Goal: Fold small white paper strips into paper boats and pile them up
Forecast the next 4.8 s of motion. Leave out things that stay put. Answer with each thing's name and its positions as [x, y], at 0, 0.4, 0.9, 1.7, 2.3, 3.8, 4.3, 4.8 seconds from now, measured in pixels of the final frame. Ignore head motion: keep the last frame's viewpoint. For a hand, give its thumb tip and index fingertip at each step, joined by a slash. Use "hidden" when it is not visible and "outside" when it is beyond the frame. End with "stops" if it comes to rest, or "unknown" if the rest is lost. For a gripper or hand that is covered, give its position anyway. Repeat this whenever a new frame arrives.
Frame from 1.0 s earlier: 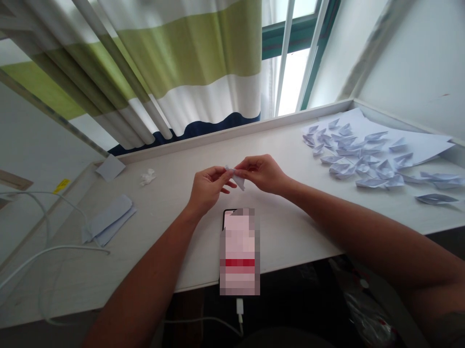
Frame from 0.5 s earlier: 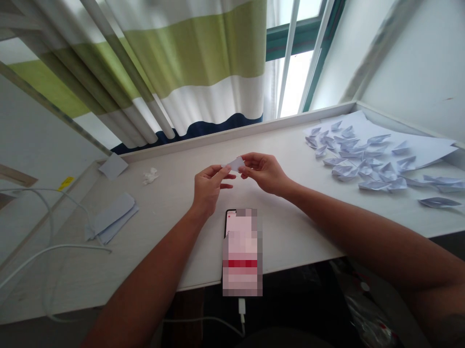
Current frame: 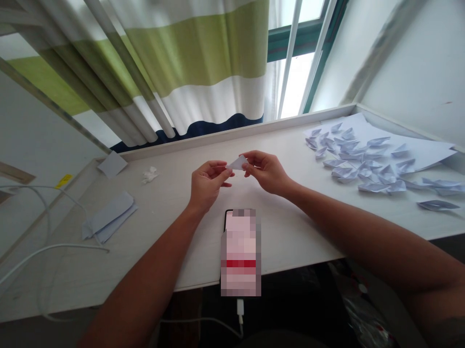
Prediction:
small white folded paper boat: [238, 163] [238, 163] [242, 164] [246, 167] [246, 169] [234, 167] [234, 168] [230, 173]
left hand: [236, 170]/[228, 166] [232, 167]/[228, 166] [235, 171]/[231, 171] [239, 171]/[236, 169] [240, 175]/[239, 180] [239, 168]/[239, 170] [238, 171]/[238, 172] [241, 170]/[239, 174]
right hand: [238, 165]/[238, 161] [238, 164]/[239, 159] [237, 170]/[236, 163] [235, 170]/[240, 174] [235, 176]/[243, 181] [240, 163]/[243, 162] [238, 165]/[244, 165] [235, 171]/[238, 168]

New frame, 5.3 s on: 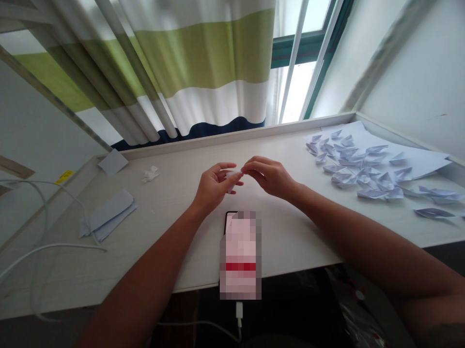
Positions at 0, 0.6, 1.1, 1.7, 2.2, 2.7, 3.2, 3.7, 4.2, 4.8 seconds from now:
small white folded paper boat: [234, 175] [239, 178] [240, 177] [240, 177] [241, 177] [241, 177] [240, 178] [237, 175] [236, 172] [243, 183]
left hand: [244, 174]/[239, 168] [247, 179]/[240, 174] [248, 179]/[242, 172] [247, 180]/[243, 172] [248, 181]/[243, 171] [249, 186]/[243, 173] [244, 175]/[240, 169] [240, 175]/[236, 168] [243, 177]/[235, 167] [253, 188]/[248, 191]
right hand: [244, 171]/[241, 178] [237, 176]/[235, 172] [239, 175]/[238, 173] [240, 175]/[237, 173] [238, 174]/[236, 172] [237, 177]/[236, 171] [240, 174]/[236, 171] [238, 174]/[236, 171] [235, 178]/[239, 176] [238, 176]/[245, 181]

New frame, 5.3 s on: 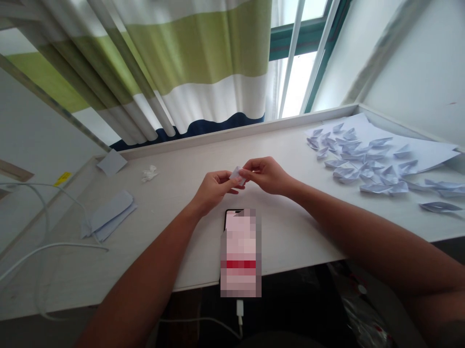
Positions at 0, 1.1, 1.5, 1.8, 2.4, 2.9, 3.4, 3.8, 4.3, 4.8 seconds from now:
small white folded paper boat: [238, 177] [240, 178] [233, 170] [233, 171] [237, 169] [236, 170] [238, 172] [238, 171] [232, 169] [237, 170]
left hand: [246, 176]/[245, 178] [250, 181]/[244, 184] [240, 174]/[237, 176] [238, 172]/[238, 176] [240, 170]/[235, 171] [236, 164]/[229, 168] [240, 168]/[236, 167] [240, 168]/[235, 171] [235, 167]/[226, 161] [239, 168]/[235, 166]
right hand: [235, 173]/[242, 180] [236, 172]/[241, 178] [237, 177]/[232, 169] [236, 178]/[234, 176] [236, 170]/[239, 169] [235, 169]/[239, 169] [235, 168]/[238, 172] [233, 170]/[236, 170] [235, 176]/[232, 169] [238, 170]/[238, 170]

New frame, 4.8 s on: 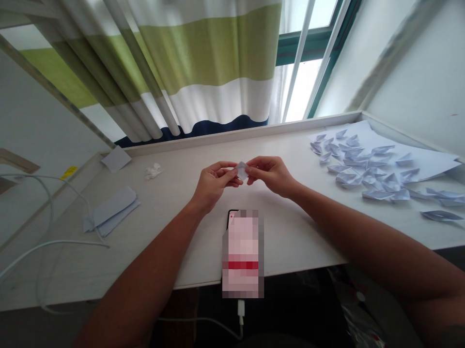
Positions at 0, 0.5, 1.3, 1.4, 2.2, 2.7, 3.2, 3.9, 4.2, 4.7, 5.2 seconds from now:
left hand: [245, 170]/[240, 167] [237, 173]/[237, 170] [245, 175]/[237, 169] [245, 175]/[237, 168] [248, 179]/[243, 182] [247, 172]/[245, 169] [249, 176]/[245, 167] [245, 175]/[247, 170] [239, 167]/[237, 167] [250, 174]/[237, 164] [247, 168]/[245, 175]
right hand: [244, 171]/[243, 171] [244, 173]/[243, 174] [242, 168]/[245, 170] [238, 171]/[242, 175] [241, 177]/[243, 183] [240, 164]/[249, 166] [243, 172]/[240, 168] [241, 174]/[235, 171] [242, 174]/[238, 177] [241, 171]/[242, 174] [242, 169]/[243, 174]

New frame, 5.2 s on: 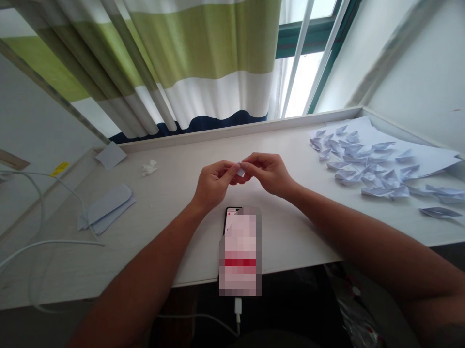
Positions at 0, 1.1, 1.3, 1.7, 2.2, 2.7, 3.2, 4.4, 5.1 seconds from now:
small white folded paper boat: [240, 171] [241, 169] [239, 167] [237, 167] [240, 165] [242, 160] [240, 163] [238, 164] [245, 167]
left hand: [244, 165]/[243, 172] [241, 165]/[237, 169] [238, 161]/[232, 166] [237, 162]/[231, 166] [236, 167]/[236, 166] [239, 168]/[233, 168] [235, 170]/[235, 168] [244, 168]/[232, 169] [245, 170]/[241, 173]
right hand: [239, 166]/[241, 171] [241, 161]/[244, 166] [242, 157]/[246, 162] [237, 165]/[238, 169] [243, 159]/[243, 162] [246, 156]/[246, 157] [245, 170]/[232, 163] [240, 166]/[244, 166] [239, 169]/[243, 163]

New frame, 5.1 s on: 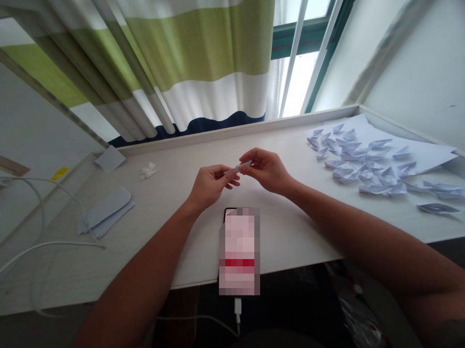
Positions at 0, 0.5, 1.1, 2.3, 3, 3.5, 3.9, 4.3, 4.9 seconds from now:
small white folded paper boat: [242, 167] [241, 164] [240, 171] [243, 173] [353, 132] [382, 126] hidden hidden hidden
left hand: [242, 171]/[239, 174] [245, 167]/[241, 165] [243, 173]/[241, 167] [246, 175]/[240, 178] [341, 139]/[343, 141] [378, 121]/[383, 121] [342, 112]/[343, 116] [188, 163]/[191, 155] [109, 222]/[114, 210]
right hand: [236, 170]/[241, 164] [238, 157]/[240, 157] [239, 166]/[233, 164] [244, 177]/[242, 177] [357, 138]/[364, 142] [381, 134]/[389, 134] [386, 123]/[382, 125] [216, 161]/[205, 160] [124, 215]/[119, 212]

